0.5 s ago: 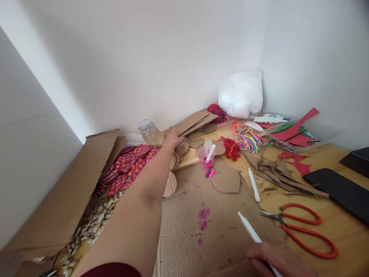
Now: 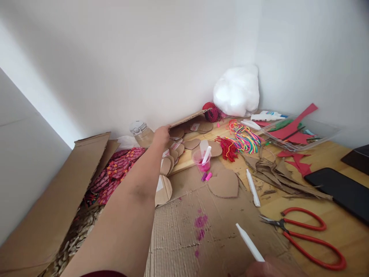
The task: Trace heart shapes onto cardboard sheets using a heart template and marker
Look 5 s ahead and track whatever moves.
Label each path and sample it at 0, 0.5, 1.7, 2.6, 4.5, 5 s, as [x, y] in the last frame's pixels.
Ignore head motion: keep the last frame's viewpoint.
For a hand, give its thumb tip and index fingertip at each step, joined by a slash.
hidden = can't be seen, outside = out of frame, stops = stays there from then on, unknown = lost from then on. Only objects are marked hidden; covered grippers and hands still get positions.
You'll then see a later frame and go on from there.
white marker: hidden [277, 274] [241, 261] outside [288, 270] [280, 266]
stack of cardboard sheets: [187, 119] [162, 146] outside outside outside [52, 230]
rectangular cardboard sheet: hidden hidden [168, 247] outside outside outside
left hand: [174, 131]/[171, 127] [123, 185]/[129, 162] outside outside outside [30, 273]/[34, 272]

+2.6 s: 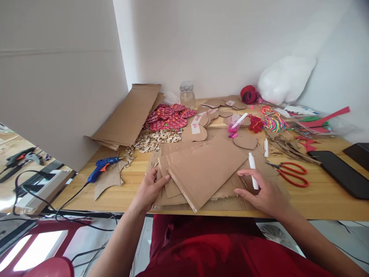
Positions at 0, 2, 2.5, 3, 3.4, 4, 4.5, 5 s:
white marker: [254, 171] [277, 172] [273, 171] stops
stack of cardboard sheets: [193, 173] [125, 149] [146, 123] [171, 121] [172, 119] [167, 118] [166, 121] [166, 121]
rectangular cardboard sheet: [206, 169] [218, 179] stops
left hand: [171, 174]/[168, 167] [112, 169]/[108, 173] [133, 139]/[131, 142] [159, 130]/[159, 130] [163, 129]/[162, 130] [164, 125]/[160, 126] [194, 143]/[192, 125] [194, 131]/[195, 130]
right hand: [238, 185]/[241, 174] [261, 178]/[260, 175] [257, 178]/[257, 175] stops

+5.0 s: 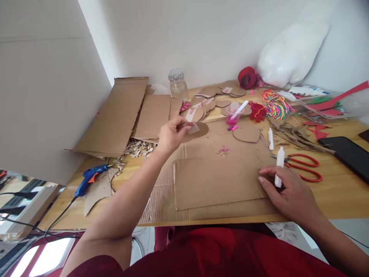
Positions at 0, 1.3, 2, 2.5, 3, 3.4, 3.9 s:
cardboard heart template: [193, 129] [197, 178] [196, 177] [196, 178] [200, 177] [203, 178] [202, 169]
left hand: [187, 127]/[188, 126] [198, 197]/[197, 182] [165, 188]/[166, 175] [183, 194]/[176, 171] [199, 197]/[193, 162] [200, 199]/[197, 165] [187, 176]/[188, 159]

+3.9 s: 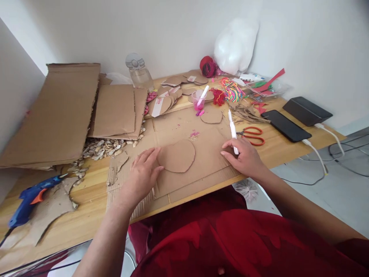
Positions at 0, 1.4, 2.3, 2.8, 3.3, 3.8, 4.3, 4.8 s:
white marker: [234, 138] [232, 138] [234, 138] [245, 135] [242, 137] [241, 137] [236, 138] [209, 114]
cardboard heart template: [176, 155] [169, 159] [172, 161] stops
left hand: [162, 165]/[161, 149] [168, 168]/[158, 143] [174, 175]/[169, 148] [173, 174]/[170, 151] [173, 175]/[171, 153] [175, 178]/[172, 154] [178, 167]/[173, 154] [173, 162]/[173, 155]
right hand: [224, 151]/[224, 149] [223, 151]/[224, 149] [224, 151]/[224, 149] [231, 145]/[232, 142] [230, 146]/[230, 145] [227, 148]/[229, 146] [225, 148]/[225, 148] [198, 131]/[197, 127]

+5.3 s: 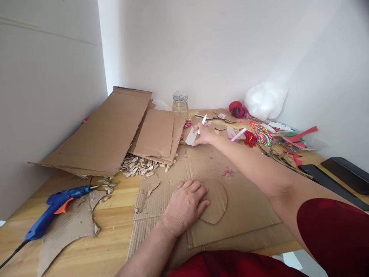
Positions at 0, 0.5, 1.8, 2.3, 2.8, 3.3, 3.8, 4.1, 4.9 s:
white marker: [202, 124] [223, 123] [291, 195] [289, 195] [293, 196] [285, 192] [284, 193] [282, 192] [277, 185]
cardboard heart cutout: [194, 135] [209, 133] [261, 206] [260, 205] [262, 208] [261, 206] [258, 206] [255, 206] [255, 205]
left hand: [208, 202]/[207, 192] [207, 200]/[206, 190] [206, 199]/[208, 189] [207, 199]/[208, 189] [208, 199]/[208, 189] [207, 199]/[207, 188] [180, 172]/[184, 170] [179, 171]/[179, 166] [192, 183]/[194, 179]
right hand: [193, 146]/[197, 131] [215, 136]/[216, 132] [271, 222]/[273, 198] [269, 220]/[270, 198] [270, 221]/[272, 198] [263, 217]/[268, 195] [263, 217]/[266, 193] [263, 217]/[263, 193] [264, 213]/[265, 191]

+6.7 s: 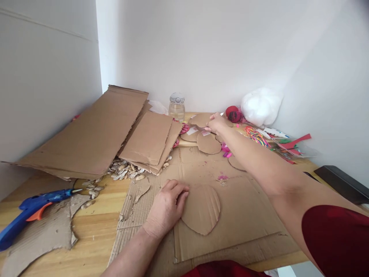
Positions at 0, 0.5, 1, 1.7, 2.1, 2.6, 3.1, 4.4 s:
white marker: [227, 140] [213, 127] [209, 125] [203, 121] [222, 169] [220, 184] [228, 180] [232, 180]
cardboard heart template: [200, 209] [200, 209] [200, 209] [200, 209] [200, 209] [198, 207] [207, 206] [210, 207]
cardboard heart cutout: [210, 138] [200, 121] stops
cardboard heart cutout: [209, 143] [208, 144] [203, 140] [195, 136] stops
left hand: [185, 191]/[189, 192] [185, 192]/[189, 192] [185, 192]/[190, 192] [184, 190]/[189, 191] [169, 177]/[175, 172] [182, 219]/[176, 193] [203, 245]/[205, 220] [192, 228]/[187, 207]

